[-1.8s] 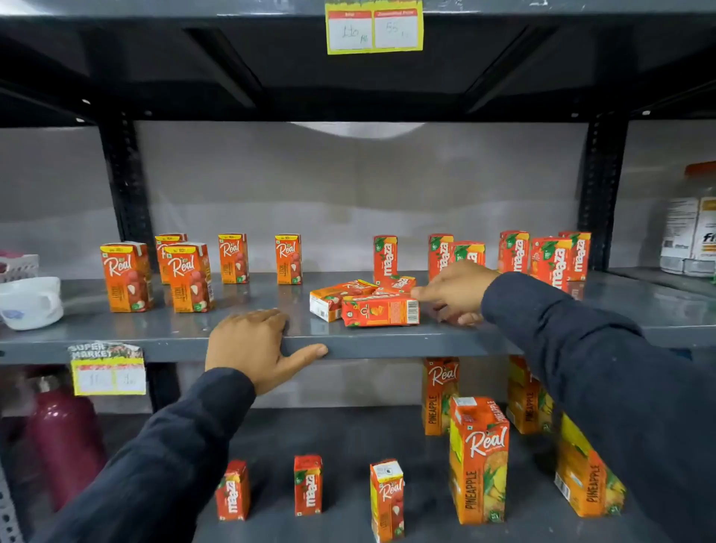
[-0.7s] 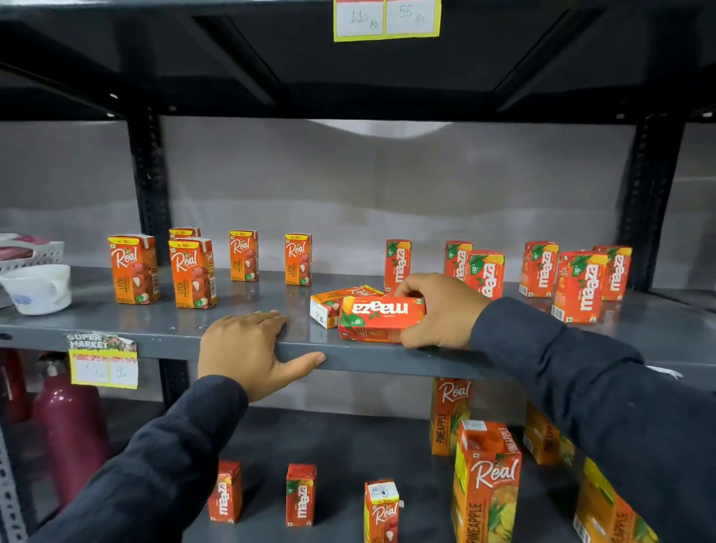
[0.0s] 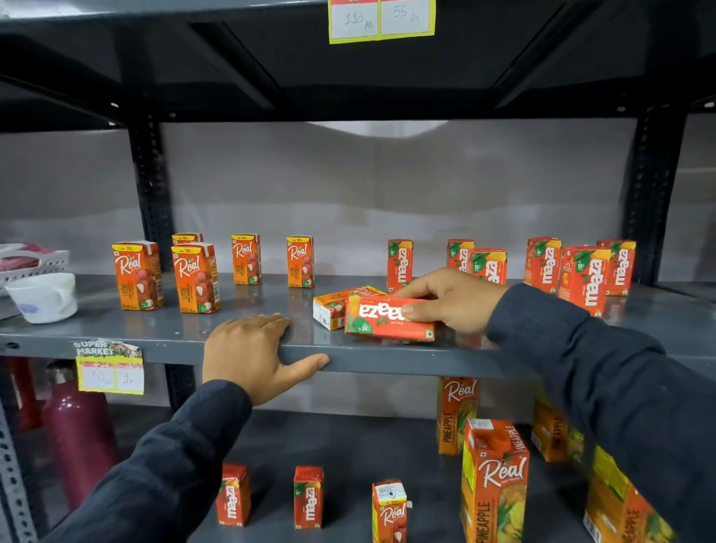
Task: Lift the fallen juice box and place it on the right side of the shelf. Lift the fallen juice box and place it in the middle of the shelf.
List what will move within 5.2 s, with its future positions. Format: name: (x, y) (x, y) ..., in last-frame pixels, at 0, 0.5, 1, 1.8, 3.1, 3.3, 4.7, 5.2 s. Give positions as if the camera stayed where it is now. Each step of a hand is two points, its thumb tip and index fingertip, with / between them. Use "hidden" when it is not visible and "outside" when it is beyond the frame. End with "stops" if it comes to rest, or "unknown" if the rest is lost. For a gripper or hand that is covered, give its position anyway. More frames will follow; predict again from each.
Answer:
red Maaza juice box: (389, 318) (423, 274) (447, 265) (675, 268) (666, 281) stops
red Maaza juice box: (403, 302) (403, 302) (403, 302) (403, 302) (403, 302) (403, 302) (392, 307) (406, 275)
left hand: (324, 348)/(284, 339) (326, 348)/(286, 337) (321, 339)/(286, 343) (263, 323)/(265, 327) (288, 322)/(287, 337) (286, 322)/(285, 338) (280, 326)/(281, 348) (283, 326)/(283, 340)
right hand: (399, 310)/(388, 296) (416, 298)/(418, 274) (443, 281)/(440, 266) (680, 290)/(669, 266) (611, 242)/(616, 220) (470, 275)/(466, 259) (371, 298)/(391, 292) (395, 285)/(404, 272)

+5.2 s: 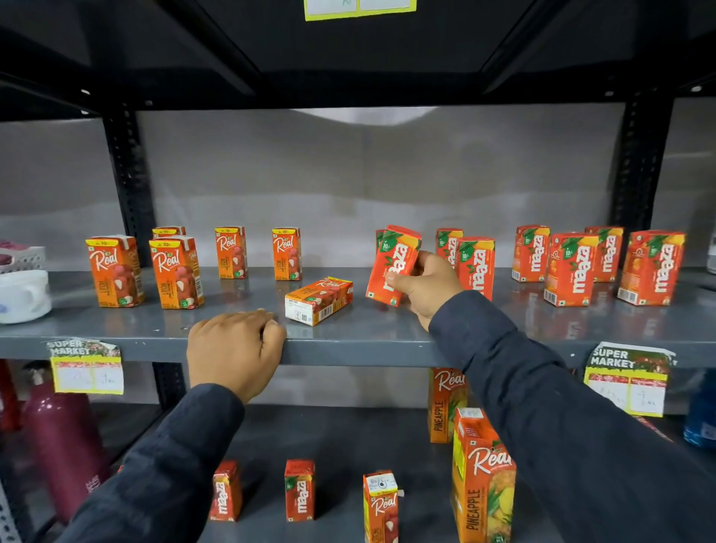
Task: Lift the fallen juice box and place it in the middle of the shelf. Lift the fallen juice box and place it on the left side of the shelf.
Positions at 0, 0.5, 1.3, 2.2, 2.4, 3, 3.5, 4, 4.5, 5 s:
small orange Real juice box: (319, 300) (319, 300) (319, 300) (319, 300) (319, 300) (328, 304) (316, 304) (303, 272) (280, 275) (268, 273)
left hand: (267, 320)/(268, 334) (267, 320)/(268, 336) (263, 319)/(265, 337) (223, 311)/(224, 319) (155, 324)/(160, 335) (127, 330)/(128, 333) (131, 335)/(127, 335) stops
right hand: (382, 276)/(391, 262) (392, 276)/(394, 252) (404, 293)/(393, 274) (416, 276)/(409, 246) (392, 263)/(378, 245) (278, 283)/(325, 295) (282, 305)/(293, 309) (263, 288)/(291, 266) (261, 301)/(276, 270) (251, 298)/(267, 269)

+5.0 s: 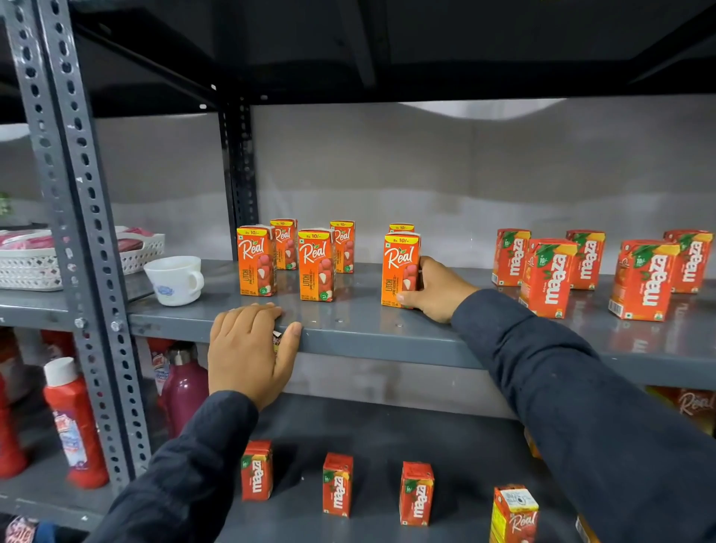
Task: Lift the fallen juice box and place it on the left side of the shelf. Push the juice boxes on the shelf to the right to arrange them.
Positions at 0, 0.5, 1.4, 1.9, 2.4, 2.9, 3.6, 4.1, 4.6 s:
left hand: (292, 324)/(274, 320) (292, 325)/(274, 322) (320, 304)/(296, 330) (346, 318)/(321, 328) (350, 316)/(324, 329) (352, 318)/(326, 329) (335, 321)/(317, 333) unknown
right hand: (394, 294)/(402, 266) (396, 295)/(402, 267) (461, 296)/(462, 265) (565, 308)/(584, 249) (543, 313)/(544, 282) (588, 285)/(601, 252) (625, 310)/(629, 279) outside unknown

